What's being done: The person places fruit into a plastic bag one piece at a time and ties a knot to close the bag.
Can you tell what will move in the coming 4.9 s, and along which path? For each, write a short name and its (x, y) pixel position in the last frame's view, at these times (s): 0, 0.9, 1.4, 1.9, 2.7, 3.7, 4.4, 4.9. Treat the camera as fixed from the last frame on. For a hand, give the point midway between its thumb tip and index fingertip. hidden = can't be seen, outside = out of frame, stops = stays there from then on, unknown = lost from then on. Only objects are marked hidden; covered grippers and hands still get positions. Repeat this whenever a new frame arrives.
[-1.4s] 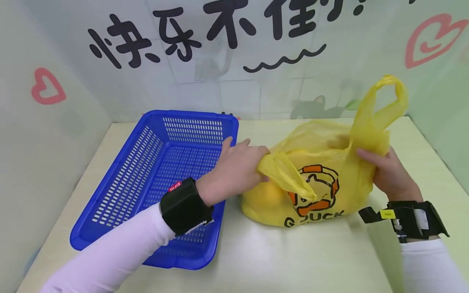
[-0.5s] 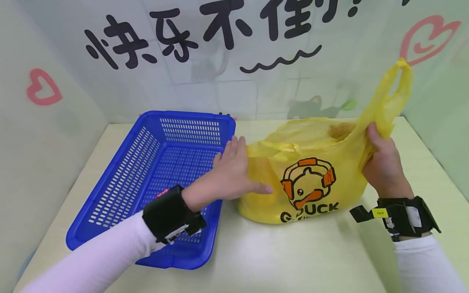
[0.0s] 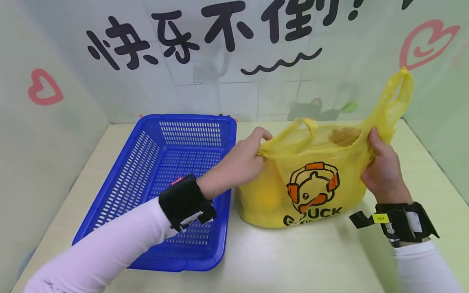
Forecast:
yellow plastic bag with duck print: (306, 177) (300, 174) (298, 174) (297, 174) (292, 172) stops
left hand: (264, 150) (254, 117) (261, 119) (255, 117) (258, 115) (292, 123) (291, 128) (288, 120)
right hand: (359, 126) (351, 129) (339, 130) (344, 129) (337, 117) (287, 131) (286, 127) (286, 119)

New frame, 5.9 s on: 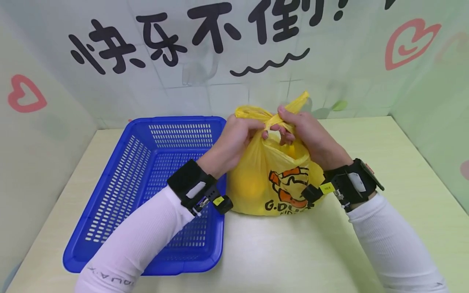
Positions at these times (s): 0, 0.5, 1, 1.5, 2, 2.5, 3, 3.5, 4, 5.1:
left hand: (265, 122) (266, 121) (272, 131) (273, 132) (270, 134) (271, 133) (260, 122) (264, 132) (268, 128) (265, 121)
right hand: (271, 118) (270, 121) (272, 125) (272, 126) (271, 144) (274, 143) (276, 126) (277, 127) (273, 128) (267, 126)

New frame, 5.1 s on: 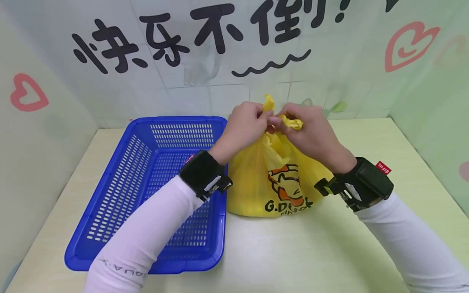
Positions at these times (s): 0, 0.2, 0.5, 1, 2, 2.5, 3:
left hand: (267, 122) (265, 120) (268, 122) (250, 119) (231, 136) (223, 137) unknown
right hand: (269, 126) (271, 121) (278, 119) (284, 124) (300, 146) (309, 158) unknown

